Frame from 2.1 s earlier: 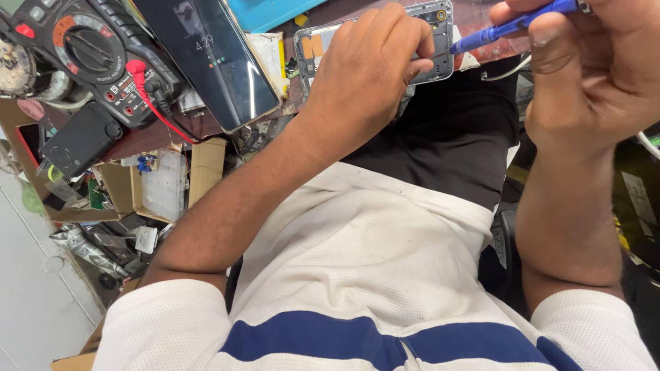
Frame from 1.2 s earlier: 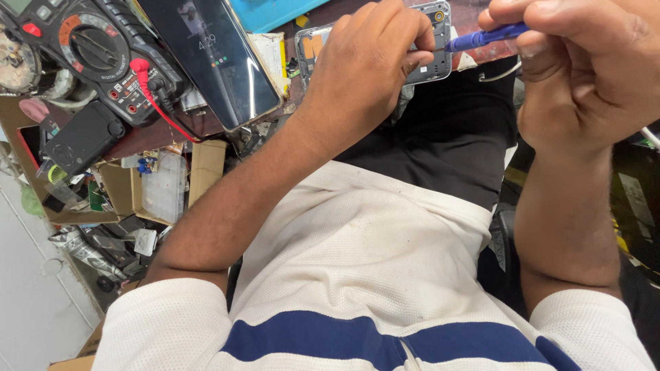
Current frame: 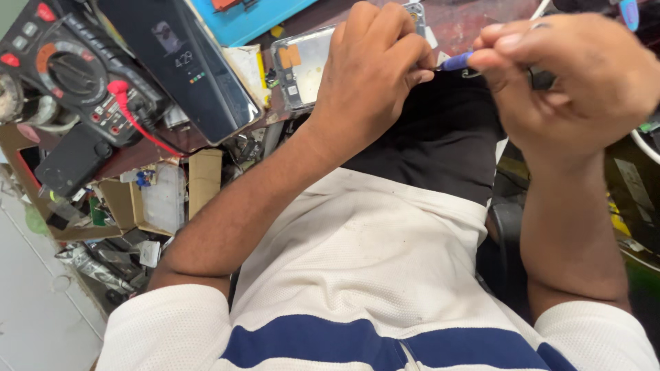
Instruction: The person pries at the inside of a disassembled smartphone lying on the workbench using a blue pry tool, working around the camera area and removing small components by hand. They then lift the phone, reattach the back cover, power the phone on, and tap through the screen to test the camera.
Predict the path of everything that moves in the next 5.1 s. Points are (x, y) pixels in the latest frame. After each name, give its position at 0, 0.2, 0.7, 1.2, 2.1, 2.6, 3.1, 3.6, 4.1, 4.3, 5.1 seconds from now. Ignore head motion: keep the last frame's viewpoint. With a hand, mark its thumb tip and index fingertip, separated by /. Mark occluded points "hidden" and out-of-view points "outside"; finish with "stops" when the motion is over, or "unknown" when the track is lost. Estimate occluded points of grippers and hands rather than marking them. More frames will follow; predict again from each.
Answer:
blue precision screwdriver: (469, 60) (465, 65) (447, 56) (446, 57) (460, 48) (476, 67) (456, 79) (457, 38) (437, 29) (421, 31) (443, 16)
left hand: (432, 77)/(422, 65) (424, 75)/(422, 63) (406, 88)/(414, 56) (347, 80)/(342, 40) (354, 58)/(347, 61) (384, 71)/(380, 72) (380, 75)/(378, 77) (378, 58)/(396, 43) (371, 58)/(401, 32) (346, 50)/(374, 22) (364, 61)/(357, 63)
right hand: (493, 47)/(508, 41) (476, 65)/(491, 60) (443, 57)/(454, 51) (459, 55)/(457, 32) (471, 49)/(478, 19) (515, 72)/(543, 38) (485, 79)/(497, 63) (463, 32)/(480, 23) (448, 14)/(454, 12) (445, 13)/(440, 16) (466, 8)/(482, 17)

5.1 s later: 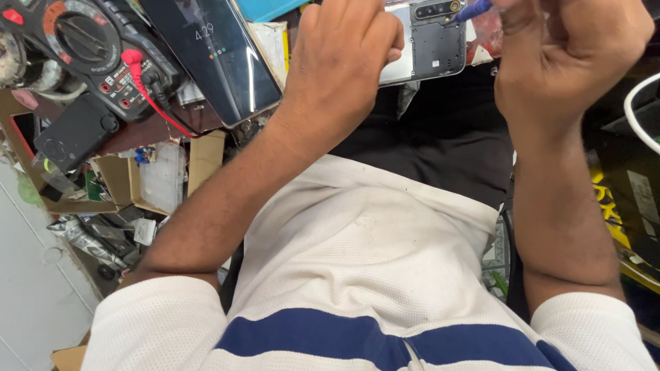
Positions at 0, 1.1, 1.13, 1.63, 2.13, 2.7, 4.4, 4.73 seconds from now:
blue precision screwdriver: (482, 6) (447, 72) (446, 71) (435, 71) (443, 61) (460, 57) (538, 21) (536, 18)
left hand: (393, 49)/(386, 51) (417, 71)/(416, 64) (417, 71)/(416, 66) (400, 66)/(406, 66) (395, 70)/(403, 67) (392, 72)/(409, 64) unknown
right hand: outside/(523, 11) (465, 67)/(493, 35) (464, 68)/(491, 36) (446, 69)/(466, 41) (428, 69)/(447, 46) (434, 58)/(455, 37) (551, 7)/outside outside

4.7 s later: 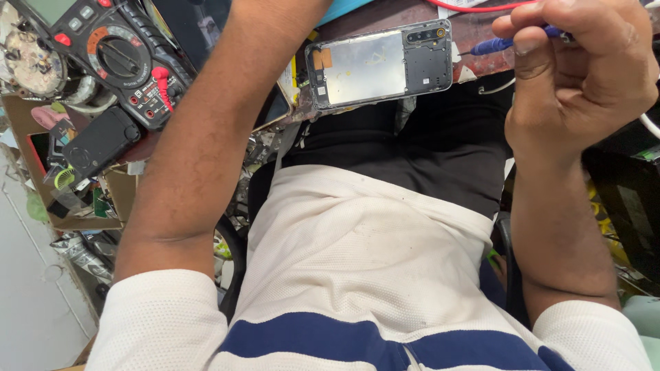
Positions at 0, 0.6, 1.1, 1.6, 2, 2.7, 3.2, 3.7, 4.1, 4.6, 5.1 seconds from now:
blue precision screwdriver: (510, 42) (529, 31) (510, 89) (495, 105) (473, 100) (422, 85) (471, 65) (445, 73) (433, 75) (422, 82) (403, 82)
right hand: (519, 25)/(540, 17) (551, 18)/(568, 14) (561, 86)/(543, 74) (528, 115)/(577, 88) (481, 104)/(543, 98) (427, 80)/(481, 86) (478, 64)/(533, 60) (449, 69)/(494, 67) (439, 75)/(485, 70) (436, 84)/(480, 79) (411, 87)/(456, 73)

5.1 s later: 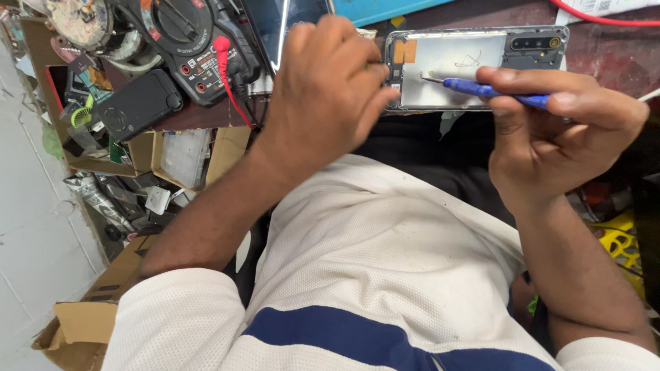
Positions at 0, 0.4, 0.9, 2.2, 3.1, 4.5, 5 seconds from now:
blue precision screwdriver: (489, 92) (456, 48) (457, 50) (423, 30) (572, 44) (521, 50) (507, 55)
left hand: (392, 102)/(380, 79) (400, 116)/(379, 69) (402, 119)/(387, 73) (406, 120)/(391, 72) (411, 70)/(401, 84) (376, 84)/(379, 79) (379, 89)/(383, 83)
right hand: (496, 97)/(562, 95) (447, 43)/(504, 3) (450, 50)/(505, 4) (413, 44)/(406, 20) (645, 52)/(642, 29) (569, 58)/(609, 20) (547, 60)/(584, 34)

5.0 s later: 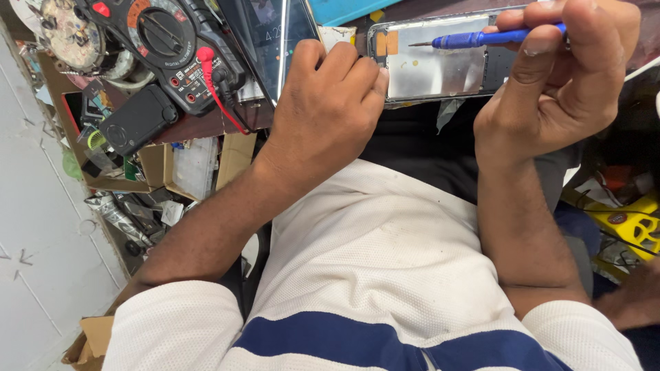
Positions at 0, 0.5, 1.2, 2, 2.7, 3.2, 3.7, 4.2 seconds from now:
blue precision screwdriver: (490, 38) (489, 37) (442, 61) (413, 63) (404, 62) (400, 61) (495, 42) (632, 15)
left hand: (368, 85)/(371, 79) (371, 85)/(377, 72) (370, 81)/(371, 71) (372, 82)/(372, 72) (373, 85)/(370, 81) (375, 81)/(371, 79) (379, 78)/(374, 78) outside
right hand: (531, 39)/(565, 8) (534, 35)/(568, 4) (460, 61)/(477, 34) (427, 56)/(415, 44) (409, 53)/(409, 41) (404, 60)/(404, 48) (399, 57)/(394, 49) (617, 1)/outside

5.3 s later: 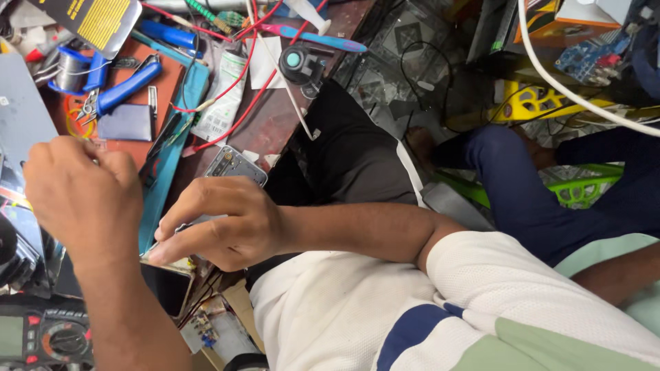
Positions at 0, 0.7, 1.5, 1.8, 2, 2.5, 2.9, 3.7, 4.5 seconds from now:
blue precision screwdriver: hidden (237, 142) (229, 170) (222, 179) (221, 180) (221, 185) (218, 214) (205, 247) (211, 248)
left hand: (100, 172)/(95, 173) (216, 253)/(209, 255) (228, 240)/(227, 238) (229, 241)/(225, 245) (228, 241)/(226, 244) (233, 241)/(228, 240) stops
right hand: (179, 231)/(160, 252) (225, 144)/(234, 123) (228, 163)/(229, 146) (219, 172)/(221, 158) (220, 175)/(222, 159) (222, 181)/(221, 165) (218, 206)/(210, 196) (209, 238)/(198, 244) (216, 235)/(204, 248)

